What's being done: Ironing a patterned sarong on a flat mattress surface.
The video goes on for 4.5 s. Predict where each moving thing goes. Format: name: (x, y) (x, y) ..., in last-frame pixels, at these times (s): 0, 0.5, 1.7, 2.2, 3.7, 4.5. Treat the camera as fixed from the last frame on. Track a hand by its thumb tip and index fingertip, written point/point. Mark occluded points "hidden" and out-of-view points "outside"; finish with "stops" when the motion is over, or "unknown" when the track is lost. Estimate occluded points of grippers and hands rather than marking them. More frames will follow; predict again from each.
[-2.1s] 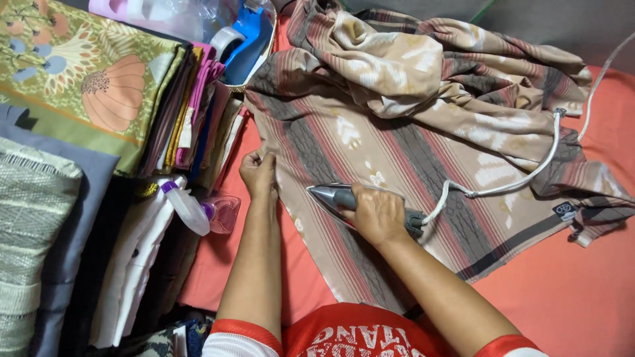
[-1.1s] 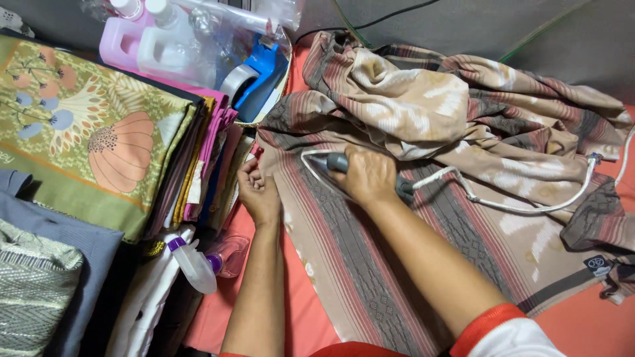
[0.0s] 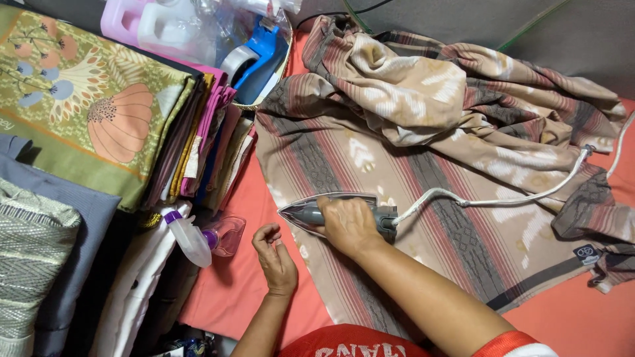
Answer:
gray corded iron: (339, 216) (373, 257) (506, 260) (452, 332) (583, 335) (607, 346)
left hand: (277, 240)/(270, 225) (292, 243)/(295, 223) (343, 258)/(333, 230) (341, 271)/(325, 244) (324, 287)/(312, 266) (350, 280)/(348, 264)
right hand: (310, 225)/(327, 211) (344, 267)/(362, 250) (472, 243)/(504, 242) (424, 337)/(437, 316) (554, 308)/(593, 299) (463, 325)/(465, 295)

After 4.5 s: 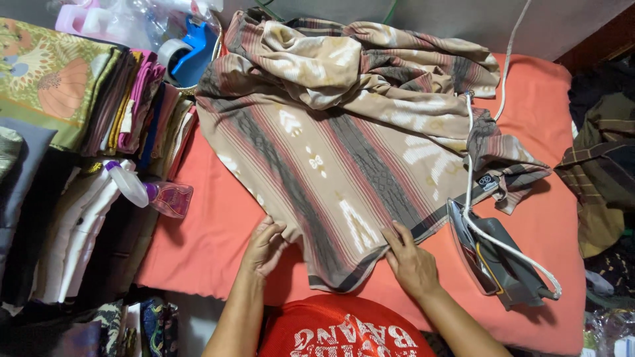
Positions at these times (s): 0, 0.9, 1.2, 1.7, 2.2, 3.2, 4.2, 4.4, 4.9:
beige striped patterned sarong: (352, 139) (369, 115) (378, 142) (381, 129) (393, 32) (344, 143) (350, 139) (348, 144) (351, 137)
left hand: (282, 224)/(282, 212) (381, 243)/(386, 238) (277, 168)/(303, 161) (285, 171)/(296, 150) (272, 64)/(274, 47) (212, 155)/(197, 146) (337, 171)/(339, 158) (332, 139)/(338, 125) (300, 111)/(295, 111)
right hand: (387, 253)/(387, 228) (376, 205)/(369, 193) (430, 278)/(407, 291) (433, 128)/(446, 83) outside (440, 258)/(432, 256) (459, 170)/(467, 157) (442, 145)/(458, 133) (489, 142)/(499, 132)

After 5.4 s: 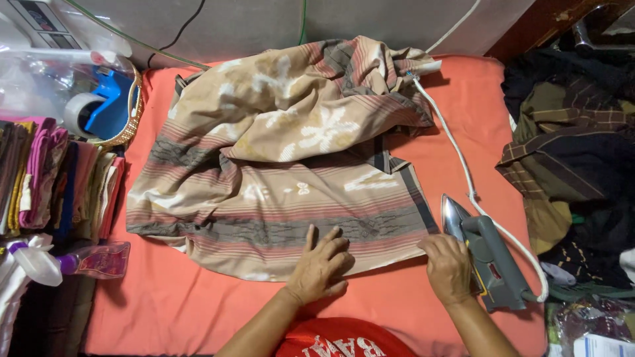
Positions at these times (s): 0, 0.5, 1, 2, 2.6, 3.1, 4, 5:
gray corded iron: (488, 256) (488, 256) (487, 247) (431, 280) (400, 244) (365, 273) (300, 286) (320, 245)
beige striped patterned sarong: (288, 159) (287, 158) (291, 160) (284, 165) (280, 170) (281, 162) (280, 172) (278, 169)
left hand: (348, 283)/(347, 256) (323, 269)/(324, 264) (308, 275)/(311, 254) (289, 278)/(295, 257) (281, 285)/(278, 276) (237, 274)/(226, 267) (204, 281)/(207, 281) (189, 251)/(181, 245)
right hand: (429, 254)/(419, 243) (405, 271)/(409, 256) (474, 248)/(492, 231) (403, 272)/(426, 260) (371, 242)/(390, 225) (338, 275)/(361, 258) (279, 290)/(298, 271) (301, 237)/(327, 221)

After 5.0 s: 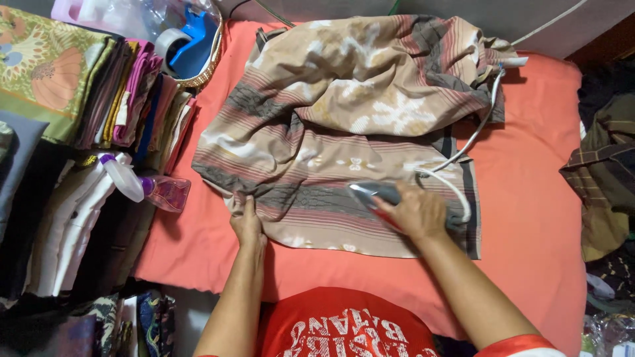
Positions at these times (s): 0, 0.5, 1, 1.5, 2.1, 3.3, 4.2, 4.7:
gray corded iron: (402, 206) (419, 209) (380, 162) (333, 132) (371, 170) (539, 197) (564, 207) (564, 207)
beige striped patterned sarong: (347, 136) (346, 137) (341, 135) (346, 129) (344, 134) (347, 137) (363, 116) (390, 116)
left hand: (252, 198)/(243, 191) (242, 200)/(236, 192) (243, 201)/(233, 192) (250, 203)/(238, 194) (269, 203)/(231, 196) (270, 204)/(248, 207) (272, 195)/(268, 190) (296, 181)/(286, 175)
right hand: (373, 200)/(398, 191) (391, 206)/(416, 194) (354, 167)/(372, 156) (309, 135)/(324, 123) (342, 171)/(366, 165) (520, 180)/(558, 187) (487, 172)/(490, 164) (482, 180)/(499, 175)

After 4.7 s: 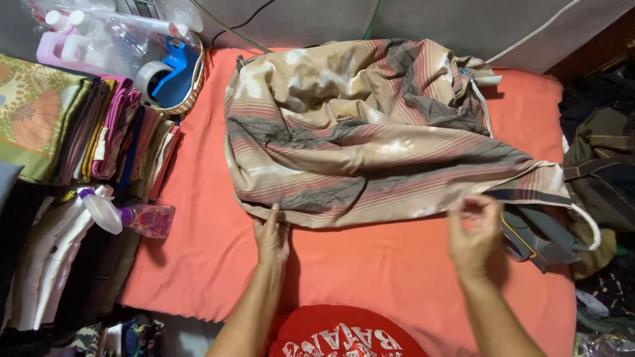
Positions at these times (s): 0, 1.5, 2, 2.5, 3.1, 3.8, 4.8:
beige striped patterned sarong: (367, 139) (384, 164) (355, 140) (343, 90) (326, 141) (332, 99) (363, 149)
left hand: (277, 207)/(268, 201) (264, 188)/(285, 179) (206, 182)/(233, 159) (196, 175)/(202, 174) (295, 187)/(296, 189) (221, 196)/(233, 184) (293, 186)/(291, 178)
right hand: (456, 204)/(471, 199) (456, 202)/(452, 191) (394, 101)/(394, 107) outside (376, 106)/(413, 75) outside/(493, 6) (440, 222)/(439, 204)

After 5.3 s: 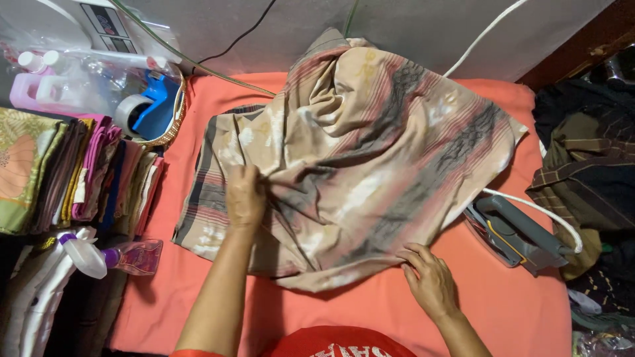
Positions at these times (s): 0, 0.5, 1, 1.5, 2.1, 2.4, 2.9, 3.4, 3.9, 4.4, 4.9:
beige striped patterned sarong: (342, 169) (338, 166) (336, 175) (340, 175) (333, 181) (330, 183) (356, 196) (361, 187) (325, 185) (320, 177) (324, 180)
left hand: (258, 182)/(255, 174) (320, 272)/(318, 262) (323, 304)/(325, 283) (334, 324)/(333, 317) (311, 328)/(307, 315) (274, 287)/(260, 264) (290, 302)/(280, 288) (291, 185)/(246, 161) (225, 165)/(197, 150) (313, 270)/(309, 256) (324, 278)/(321, 275)
right hand: (406, 268)/(402, 252) (426, 206)/(429, 212) (440, 223)/(453, 217) (401, 257)/(408, 257) (328, 318)/(326, 310) (373, 308)/(374, 305) (440, 282)/(432, 280) (410, 300)/(408, 295) (372, 273)/(374, 256) (425, 204)/(431, 206) (436, 201)/(440, 200)

